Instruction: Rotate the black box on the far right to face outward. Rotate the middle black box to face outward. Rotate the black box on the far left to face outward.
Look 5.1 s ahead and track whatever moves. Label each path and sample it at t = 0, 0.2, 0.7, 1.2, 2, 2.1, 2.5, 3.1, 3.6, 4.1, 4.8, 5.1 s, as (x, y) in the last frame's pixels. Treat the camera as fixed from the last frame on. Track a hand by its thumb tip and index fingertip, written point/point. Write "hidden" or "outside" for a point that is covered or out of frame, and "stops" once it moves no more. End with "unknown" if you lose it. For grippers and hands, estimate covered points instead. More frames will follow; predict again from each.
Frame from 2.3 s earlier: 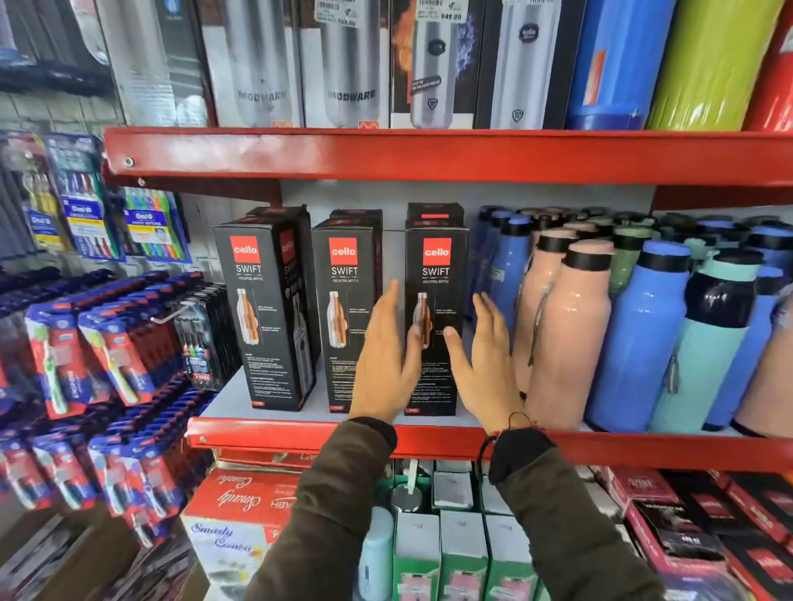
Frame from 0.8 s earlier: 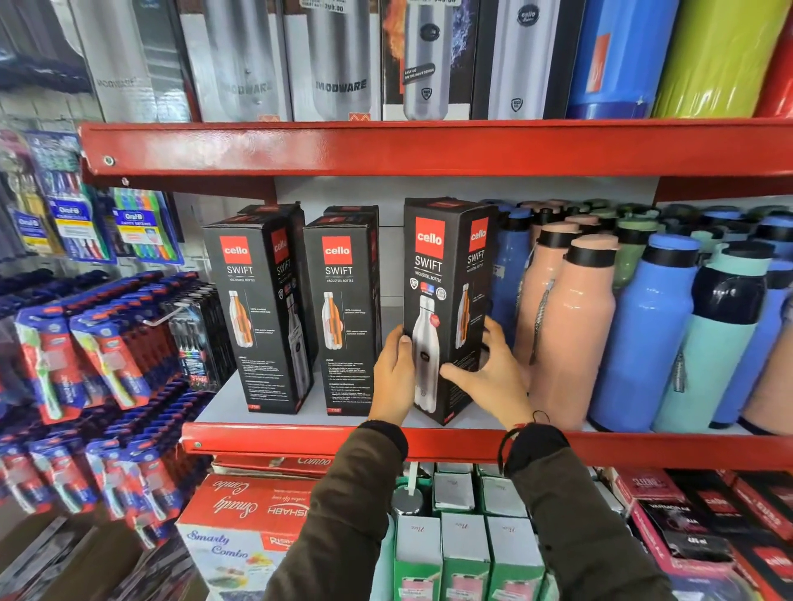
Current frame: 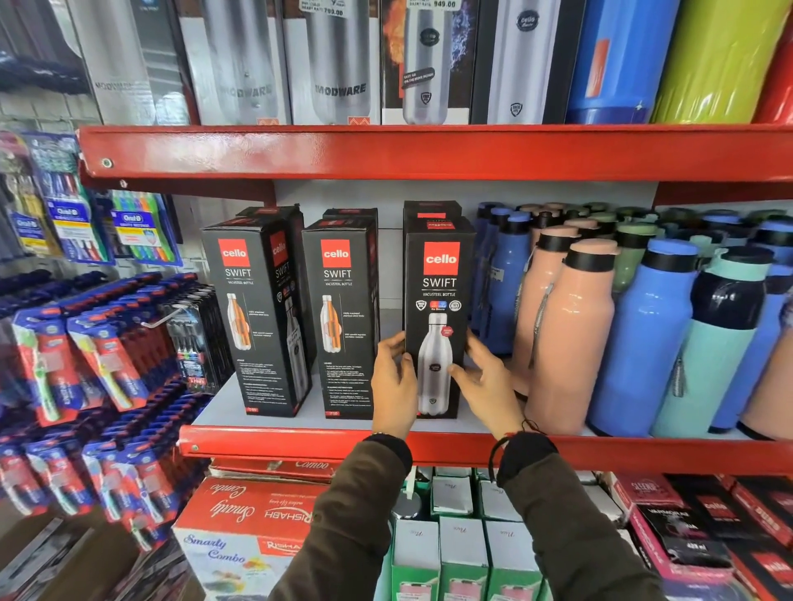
left hand: (403, 358)/(405, 338) (403, 360)/(403, 337) (400, 365)/(397, 342) (333, 347)/(307, 322) (294, 345)/(321, 338) (292, 348)/(315, 339) (310, 347)/(317, 329) (310, 362)/(312, 342) (310, 364)/(311, 345) (249, 345)/(243, 318) (175, 343)/(223, 337) (166, 341)/(215, 339)
right hand: (452, 369)/(459, 329) (450, 367)/(455, 331) (451, 369)/(462, 361) (382, 365)/(388, 346) (320, 365)/(371, 334) (320, 366)/(373, 334) (331, 369)/(383, 325) (361, 374)/(369, 337) (360, 372)/(370, 349) (298, 357)/(304, 333) (236, 377)/(273, 336) (214, 370)/(260, 333)

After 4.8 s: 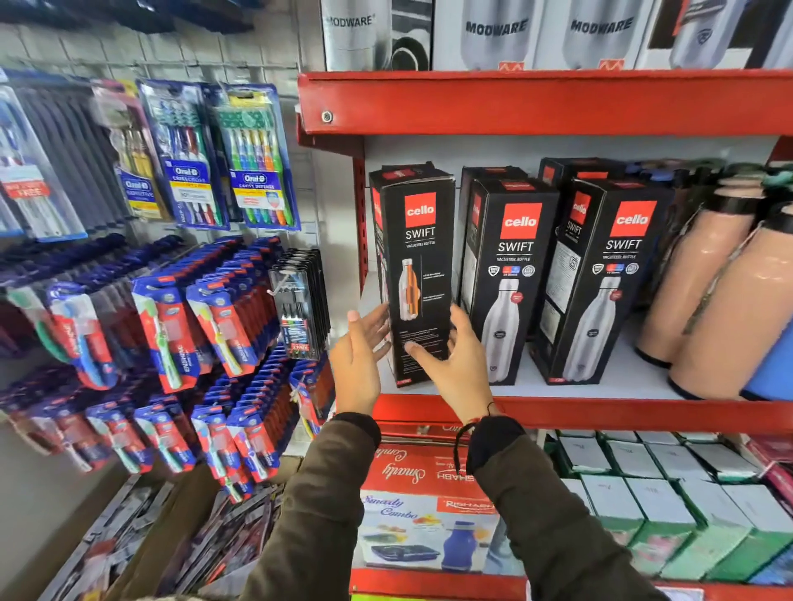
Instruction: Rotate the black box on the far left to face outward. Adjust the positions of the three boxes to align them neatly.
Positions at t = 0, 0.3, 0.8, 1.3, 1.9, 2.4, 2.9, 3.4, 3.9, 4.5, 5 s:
left hand: (351, 314)/(385, 306) (350, 312)/(387, 309) (366, 312)/(373, 301) (374, 324)/(378, 310) (377, 333)/(378, 320) (380, 338)/(382, 327) (444, 343)/(449, 316) (474, 331)/(461, 310) (478, 345)/(466, 322) (492, 361)/(474, 335) (592, 335)/(558, 307)
right hand: (408, 347)/(437, 305) (398, 340)/(436, 302) (413, 338)/(438, 289) (426, 337)/(429, 297) (432, 334)/(434, 311) (436, 340)/(438, 316) (524, 335)/(543, 311) (523, 337)/(520, 327) (533, 355)/(528, 340) (577, 355)/(571, 339) (612, 330)/(613, 315)

